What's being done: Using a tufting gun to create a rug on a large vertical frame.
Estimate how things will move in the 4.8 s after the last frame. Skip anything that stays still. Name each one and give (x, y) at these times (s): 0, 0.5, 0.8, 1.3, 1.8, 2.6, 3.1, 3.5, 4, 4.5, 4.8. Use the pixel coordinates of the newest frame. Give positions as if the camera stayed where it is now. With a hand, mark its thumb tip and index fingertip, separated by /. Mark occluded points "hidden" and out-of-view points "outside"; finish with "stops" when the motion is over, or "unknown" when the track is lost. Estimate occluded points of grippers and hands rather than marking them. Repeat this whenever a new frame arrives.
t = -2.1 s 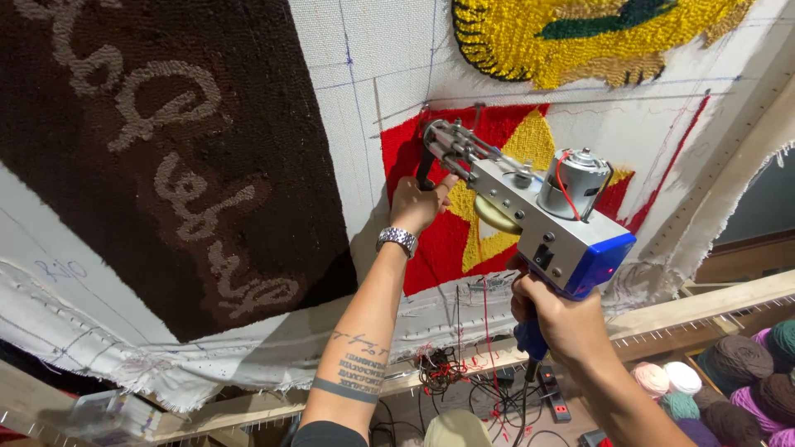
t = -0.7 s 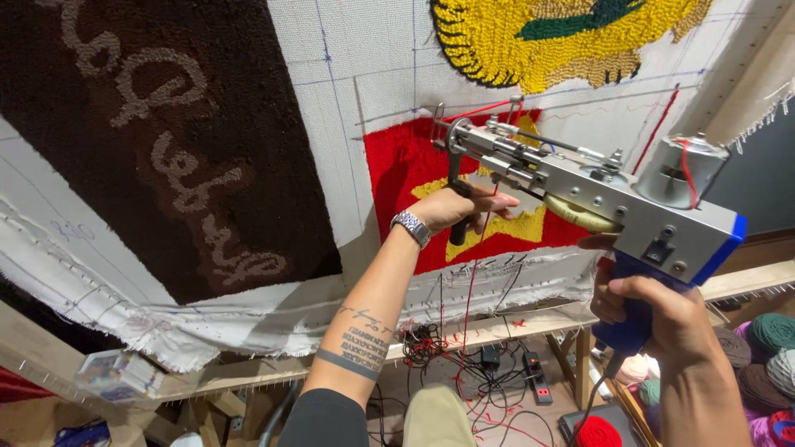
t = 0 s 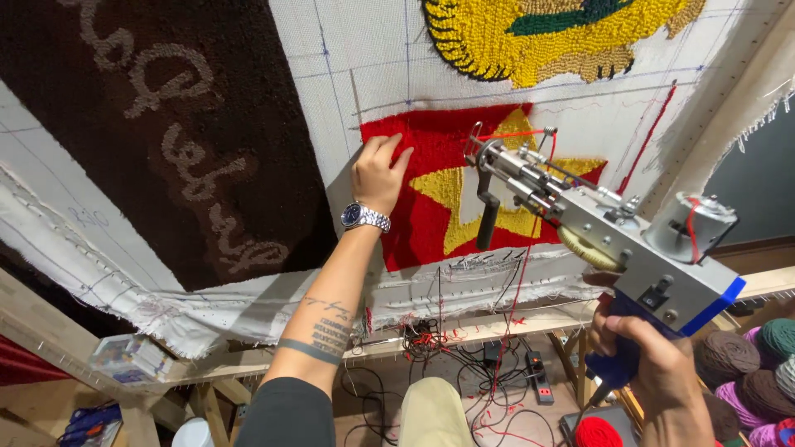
silver and blue tufting gun: (617, 247) (591, 266) (587, 257) (568, 229) (555, 213) (529, 202) (495, 200) (492, 193) (494, 198) (486, 204) (487, 202)
left hand: (407, 151)/(397, 135) (409, 162)/(410, 160) (434, 197)/(424, 202) (478, 212)/(486, 219) (477, 206)/(482, 212) (470, 193)/(467, 190) (449, 190)/(446, 188) (423, 188)/(419, 188) (413, 178)/(407, 193) stops
right hand: (618, 327)/(603, 307) (593, 342)/(588, 323) (591, 334)/(584, 303) (569, 304)/(551, 265) (557, 288)/(552, 268) (525, 273)/(528, 269) (482, 262)/(503, 241) (463, 245)/(470, 259) (471, 251)/(474, 258) (469, 262)/(469, 276) (468, 258)/(468, 273)

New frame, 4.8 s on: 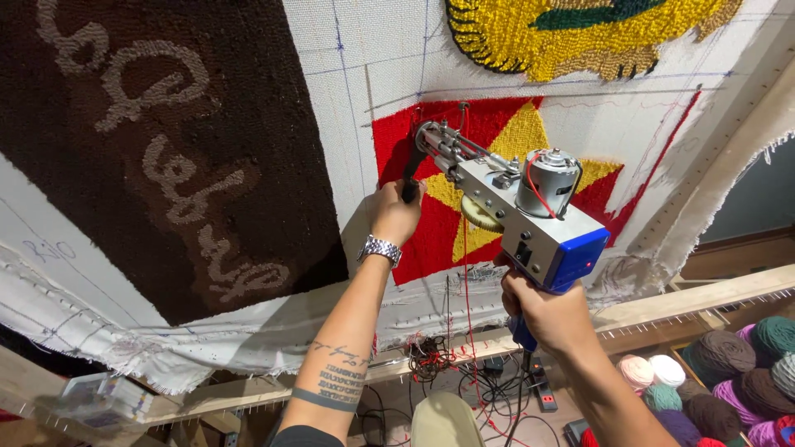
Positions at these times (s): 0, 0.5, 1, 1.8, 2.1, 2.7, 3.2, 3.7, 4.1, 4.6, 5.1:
silver and blue tufting gun: (515, 215) (521, 208) (518, 204) (604, 220) (646, 240) (643, 281) (648, 320) (659, 333) (663, 342) (670, 343) (680, 348)
left hand: (424, 183)/(417, 202) (427, 185)/(419, 202) (428, 177)/(420, 196) (494, 214)/(507, 208) (528, 224)/(525, 226) (417, 150)/(414, 127) (436, 168)/(427, 165) (467, 194)/(449, 147) (488, 153)/(473, 136) (487, 158)/(484, 157) (496, 160)/(495, 123)
right hand: (505, 281)/(508, 299) (513, 276)/(514, 288) (507, 270)/(508, 285) (605, 309)/(585, 273) (652, 331)/(618, 284) (650, 372)/(637, 345) (650, 400)/(642, 395) (661, 417)/(656, 404) (668, 419)/(658, 402) (672, 421)/(668, 409) (683, 432)/(674, 399)

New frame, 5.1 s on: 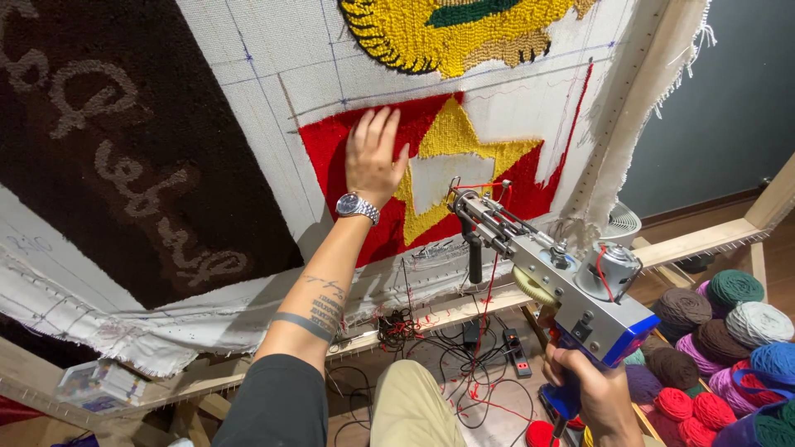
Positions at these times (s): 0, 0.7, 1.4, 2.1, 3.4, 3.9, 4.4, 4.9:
silver and blue tufting gun: (560, 287) (566, 299) (558, 295) (580, 237) (538, 228) (514, 214) (508, 210) (509, 206)
left hand: (408, 142)/(396, 110) (362, 84)/(387, 71) (370, 112)/(392, 83) (478, 236)/(483, 223) (450, 212)/(463, 228) (437, 192)/(442, 204) (436, 188)/(440, 194) (434, 184)/(444, 192)
right hand: (561, 356)/(557, 330) (563, 365)/(561, 340) (559, 362)/(554, 356) (595, 314)/(571, 282) (549, 288)/(555, 274) (493, 257)/(501, 283) (487, 255)/(489, 275) (490, 251)/(487, 261)

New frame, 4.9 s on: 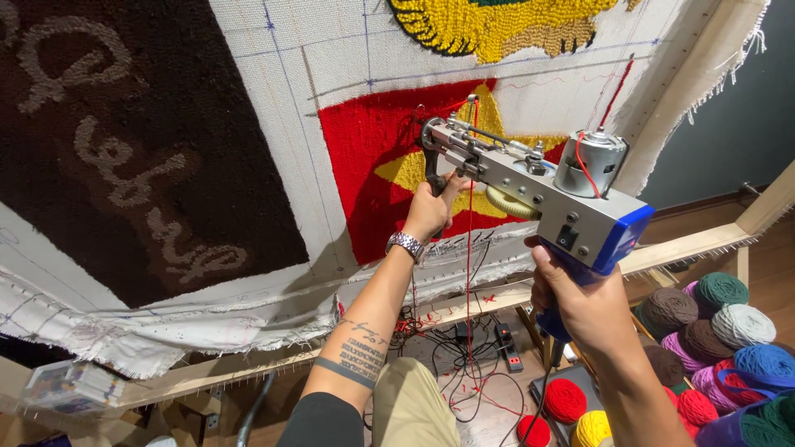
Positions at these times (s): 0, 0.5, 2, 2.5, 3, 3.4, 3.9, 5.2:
silver and blue tufting gun: (547, 201) (524, 199) (465, 191) (485, 187) (482, 193) (478, 191) (482, 185) (496, 177)
left hand: (457, 173)/(464, 182) (448, 170)/(446, 171) (378, 150)/(370, 139) (377, 144)/(367, 129) (379, 145)/(368, 129) (380, 142)/(369, 129) (381, 145)/(369, 132) (386, 135)/(369, 123)
right hand: (538, 250)/(533, 261) (516, 243)/(526, 256) (489, 254)/(493, 234) (460, 238)/(479, 244) (461, 231)/(466, 250) (457, 225)/(464, 254) (462, 230)/(471, 251) (482, 243)/(490, 227)

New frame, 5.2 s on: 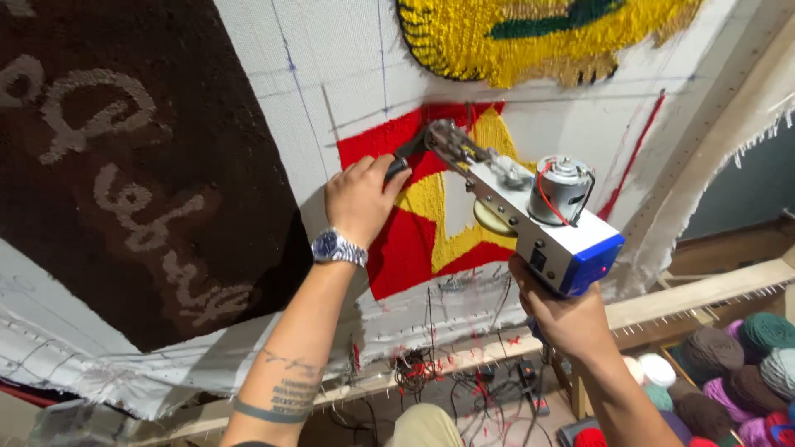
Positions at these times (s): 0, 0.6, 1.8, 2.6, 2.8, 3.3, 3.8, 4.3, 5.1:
silver and blue tufting gun: (528, 221) (535, 218) (689, 228) (699, 306) (693, 316) (682, 319) (674, 320) (670, 317) (642, 317)
left hand: (408, 176)/(390, 163) (410, 172)/(390, 159) (543, 228)/(545, 229) (439, 163)/(434, 148) (437, 154)/(438, 153) (448, 169)/(440, 154) (457, 185)/(436, 168) (443, 212)/(444, 216) (534, 291)/(534, 301)
right hand: (514, 292)/(521, 274) (509, 289)/(525, 271) (688, 305)/(658, 273) (693, 379)/(691, 336) (695, 391)/(686, 372) (683, 390)/(682, 387) (672, 394)/(677, 391) (670, 393)/(673, 393) (656, 386)/(659, 378)

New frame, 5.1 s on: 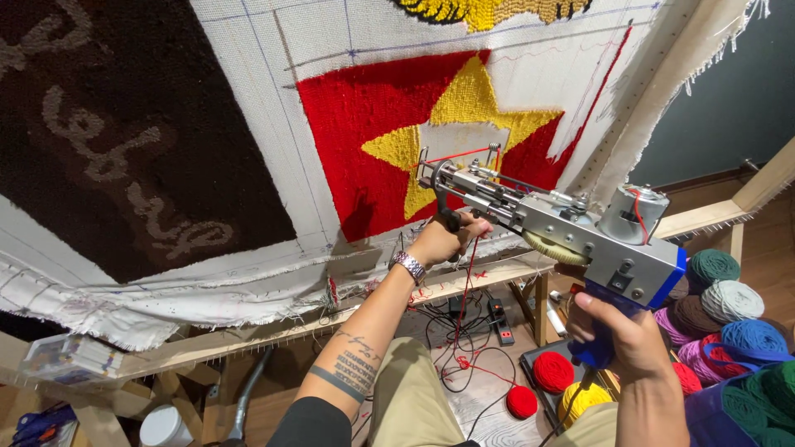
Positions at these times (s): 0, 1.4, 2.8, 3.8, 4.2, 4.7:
silver and blue tufting gun: (581, 243) (582, 159) (533, 156) (485, 166) (496, 159) (496, 157)
left hand: (487, 225)/(489, 235) (477, 159)/(476, 185) (456, 152)/(459, 162) (431, 149)/(426, 150) (429, 142)/(427, 151) (429, 135)/(428, 144)
right hand: (585, 302)/(589, 296) (581, 235)/(587, 226) (528, 225)/(534, 226) (486, 212)/(495, 192) (480, 207)/(482, 219) (476, 225)/(482, 230)

